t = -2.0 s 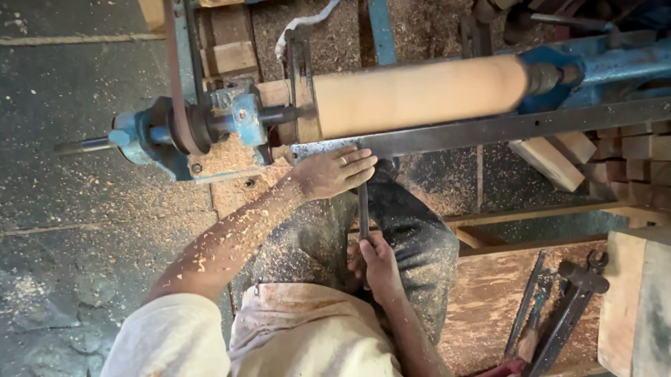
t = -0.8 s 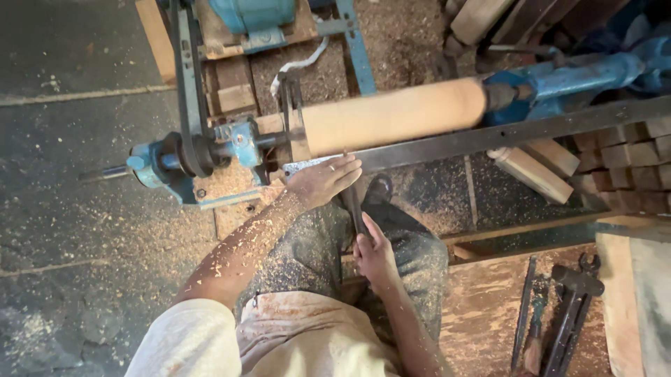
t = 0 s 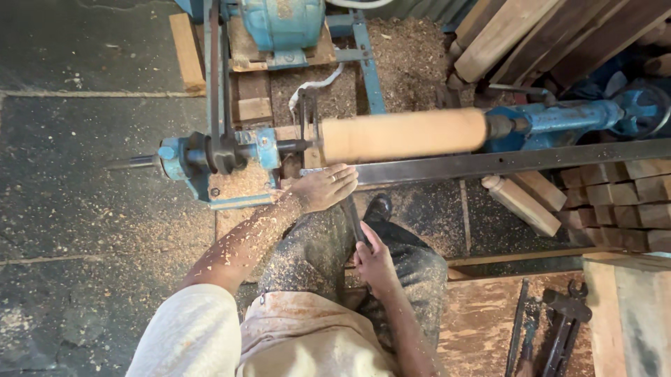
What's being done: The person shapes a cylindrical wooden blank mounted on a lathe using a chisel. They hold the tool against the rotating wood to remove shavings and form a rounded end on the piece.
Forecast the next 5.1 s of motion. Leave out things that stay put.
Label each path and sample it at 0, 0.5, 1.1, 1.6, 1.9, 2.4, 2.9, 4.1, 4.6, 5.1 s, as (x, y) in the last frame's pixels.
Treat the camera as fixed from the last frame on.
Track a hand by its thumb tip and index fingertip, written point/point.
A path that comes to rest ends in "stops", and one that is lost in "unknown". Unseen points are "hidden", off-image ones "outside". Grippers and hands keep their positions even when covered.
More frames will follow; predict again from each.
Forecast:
narrow dark metal turning gouge: (353, 220) (356, 218) (360, 213) (352, 218) (349, 220) (353, 218) (357, 212) (351, 214) (354, 211) (359, 206)
right hand: (356, 243)/(358, 222) (362, 244)/(362, 223) (374, 238)/(368, 214) (353, 245)/(355, 223) (344, 245)/(351, 223) (357, 243)/(358, 222) (366, 235)/(362, 215) (348, 238)/(354, 220) (357, 235)/(358, 215) (370, 233)/(370, 212)

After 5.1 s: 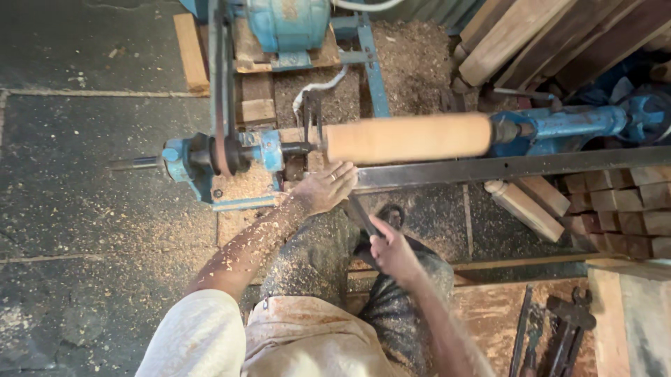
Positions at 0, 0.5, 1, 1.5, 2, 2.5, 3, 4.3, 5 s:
narrow dark metal turning gouge: (363, 215) (354, 222) (359, 221) (362, 224) (366, 221) (357, 223) (365, 221) (357, 228) (362, 225)
left hand: (345, 188)/(357, 173) (345, 193)/(364, 175) (350, 194)/(369, 177) (350, 195)/(368, 177) (353, 194)/(365, 176) (352, 195)/(369, 178) (354, 194)/(365, 175) (351, 202)/(375, 187) (354, 196)/(371, 184)
right hand: (374, 243)/(374, 220) (349, 248)/(355, 228) (355, 247)/(361, 228) (361, 246)/(366, 226) (368, 246)/(369, 224) (351, 247)/(359, 229) (365, 244)/(367, 224) (350, 250)/(359, 233) (359, 250)/(367, 231)

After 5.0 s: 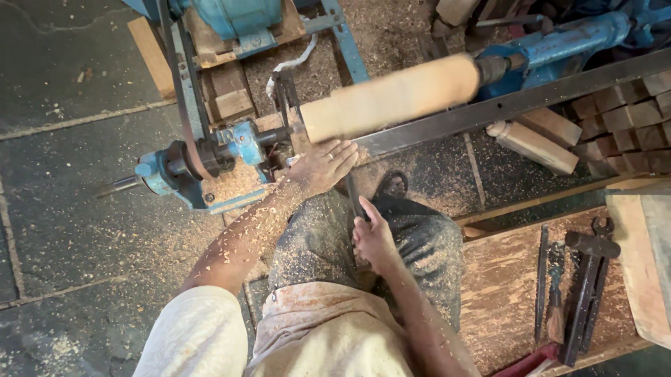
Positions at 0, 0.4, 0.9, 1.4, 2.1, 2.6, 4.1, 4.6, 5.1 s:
narrow dark metal turning gouge: (354, 196) (348, 201) (349, 198) (352, 196) (361, 189) (368, 186) (350, 190) (358, 185) (351, 187)
left hand: (340, 168)/(354, 152) (339, 175)/(357, 157) (337, 179)/(358, 155) (340, 172)/(358, 152) (343, 168)/(354, 149) (344, 165)/(351, 144) stops
right hand: (356, 221)/(361, 201) (345, 227)/(352, 206) (346, 223)/(354, 203) (350, 222)/(356, 201) (368, 215)/(367, 192) (378, 206)/(372, 184) (351, 211)/(355, 189) (364, 206)/(360, 185) (350, 209)/(354, 188)

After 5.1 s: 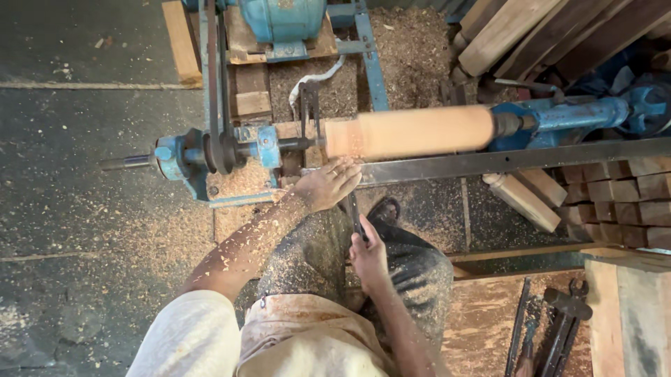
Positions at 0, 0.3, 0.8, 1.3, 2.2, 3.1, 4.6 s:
narrow dark metal turning gouge: (355, 214) (345, 214) (355, 211) (343, 212) (355, 207) (343, 208) (363, 204)
left hand: (344, 193)/(359, 173) (337, 187)/(354, 173) (342, 192)/(349, 173) (336, 184)/(353, 169) (343, 189)/(348, 169) (342, 180)/(363, 168) (348, 175)/(353, 163)
right hand: (351, 235)/(358, 215) (341, 237)/(349, 218) (359, 232)/(360, 211) (337, 234)/(347, 214) (359, 230)/(360, 208) (333, 231)/(345, 214) (373, 229)/(371, 208)

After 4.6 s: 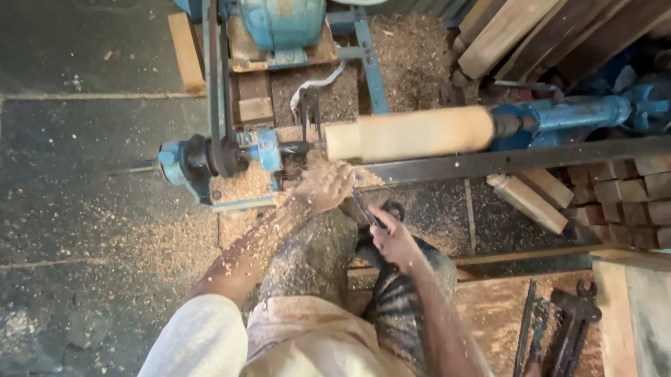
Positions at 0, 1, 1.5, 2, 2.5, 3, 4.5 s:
narrow dark metal turning gouge: (365, 207) (350, 217) (353, 215) (343, 216) stops
left hand: (349, 179)/(355, 166) (332, 189)/(343, 170) (336, 187)/(344, 170) (341, 186)/(351, 170) (334, 191)/(344, 174) (333, 191)/(343, 174) (336, 197)/(345, 178)
right hand: (374, 232)/(373, 211) (349, 237)/(355, 215) (353, 234)/(356, 214) (344, 241)/(354, 220) stops

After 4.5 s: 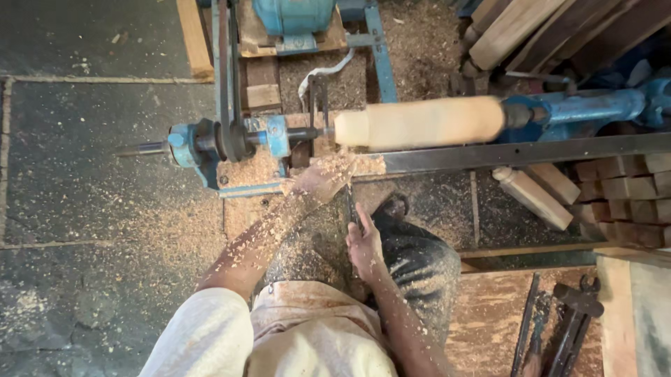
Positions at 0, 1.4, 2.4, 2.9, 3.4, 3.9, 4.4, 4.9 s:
wide flat chisel with wooden handle: (537, 337) (537, 337) (542, 352) (545, 365) (335, 207) (329, 198) (326, 196) (324, 195)
left hand: (342, 185)/(352, 166) (344, 189)/(351, 167) (422, 284)/(424, 265) (328, 204)/(308, 171) (322, 167)/(306, 155) (325, 159)/(321, 161) (324, 154)/(322, 158) (323, 151)/(322, 152)
right hand: (348, 224)/(356, 205) (360, 222)/(362, 201) (523, 365)/(528, 359) (521, 353)/(531, 354) (320, 241)/(330, 241) (320, 232)/(337, 210) (315, 226)/(331, 206) (315, 225)/(333, 203)

